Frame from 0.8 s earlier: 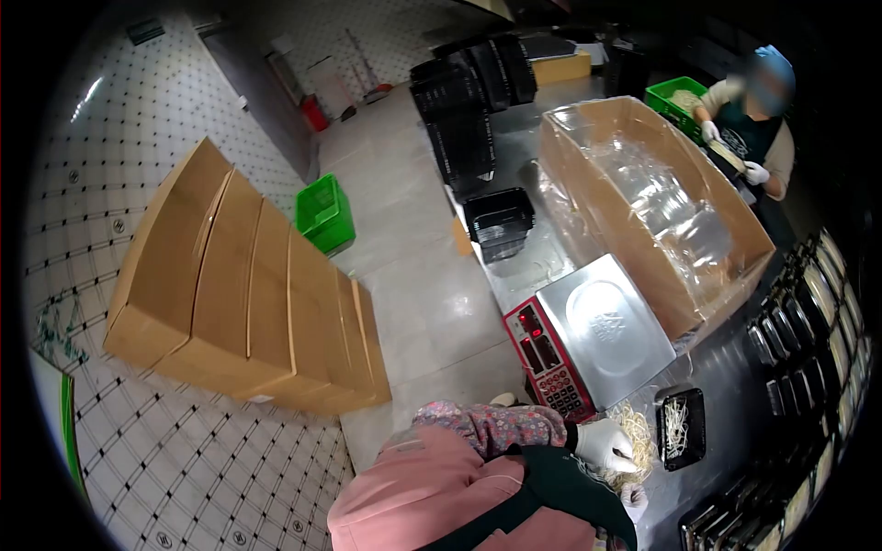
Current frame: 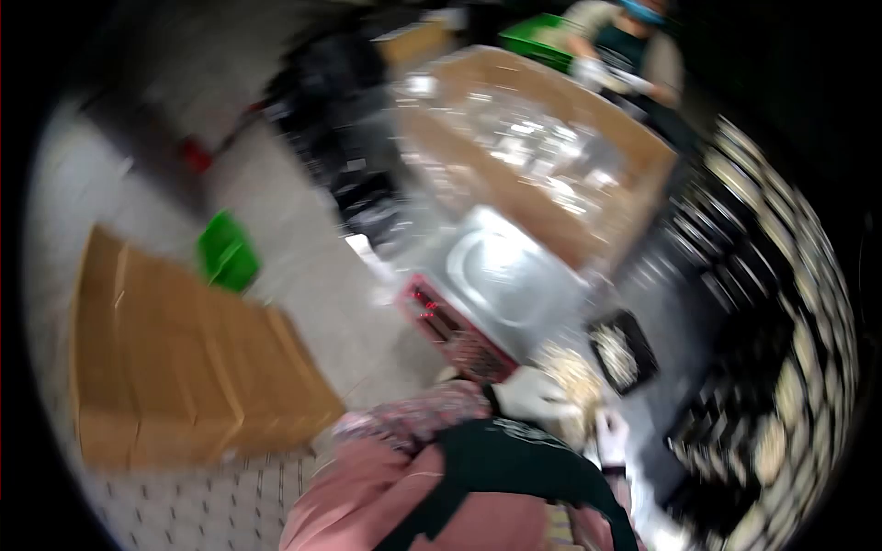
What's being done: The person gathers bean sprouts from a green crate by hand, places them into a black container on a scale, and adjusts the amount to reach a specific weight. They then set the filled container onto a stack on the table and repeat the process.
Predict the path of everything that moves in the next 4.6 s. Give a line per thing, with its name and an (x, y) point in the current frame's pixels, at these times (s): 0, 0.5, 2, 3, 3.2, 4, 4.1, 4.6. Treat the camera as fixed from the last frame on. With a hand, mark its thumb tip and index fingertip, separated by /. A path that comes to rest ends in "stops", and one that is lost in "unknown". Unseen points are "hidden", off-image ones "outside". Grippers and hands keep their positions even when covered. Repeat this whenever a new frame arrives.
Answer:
black plastic tray: (622, 351) (622, 351) (685, 350) (670, 349) stops
bunch of bean sprouts: (569, 382) (565, 389) (565, 389) (586, 387) (606, 402) (589, 399) (593, 397) (589, 387)
left hand: (563, 412)/(551, 406) (511, 322)/(518, 325) (620, 303)/(627, 275) (560, 377)/(569, 372) (563, 388)/(573, 389) (581, 380)/(586, 379) (579, 376)/(586, 379) (590, 364)/(601, 360)
right hand: (599, 414)/(598, 416) (653, 392)/(652, 397) (673, 375)/(673, 367) (598, 419)/(610, 407) (624, 425)/(630, 418) (601, 426)/(604, 427) (618, 429)/(621, 429) (581, 416)/(628, 394)

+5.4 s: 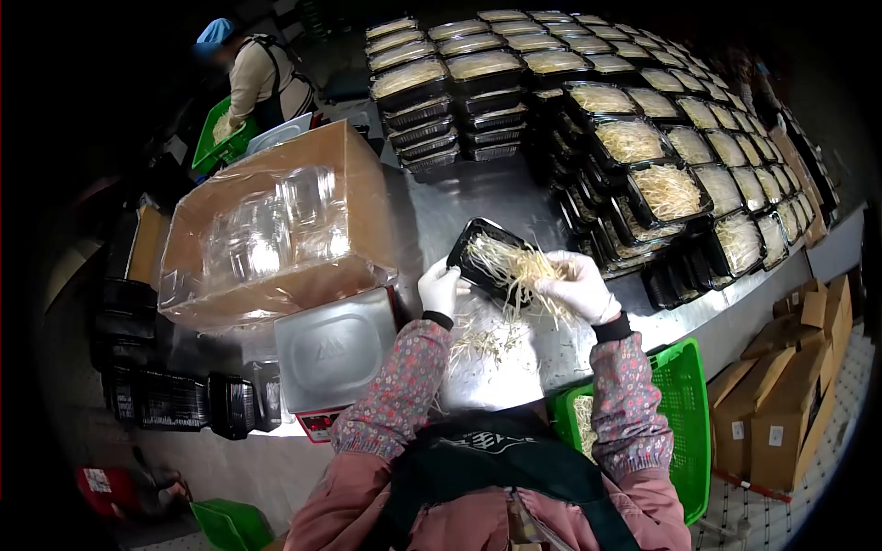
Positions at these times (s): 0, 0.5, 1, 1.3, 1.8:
black plastic tray: (493, 262) (356, 331) (347, 340) stops
bunch of bean sprouts: (514, 267) (357, 335) (350, 345) stops
small scatter of loose bean sprouts: (489, 340) (489, 340) (489, 340) (489, 340) (433, 364)
left hand: (456, 268)/(456, 257) (325, 362)/(325, 353) (284, 405)/(290, 389) (292, 426)/(301, 411) (320, 436)/(303, 424)
right hand: (532, 286)/(527, 267) (439, 297)/(432, 275) (496, 326)/(518, 299) (470, 304)/(490, 277) (436, 392)/(420, 358)

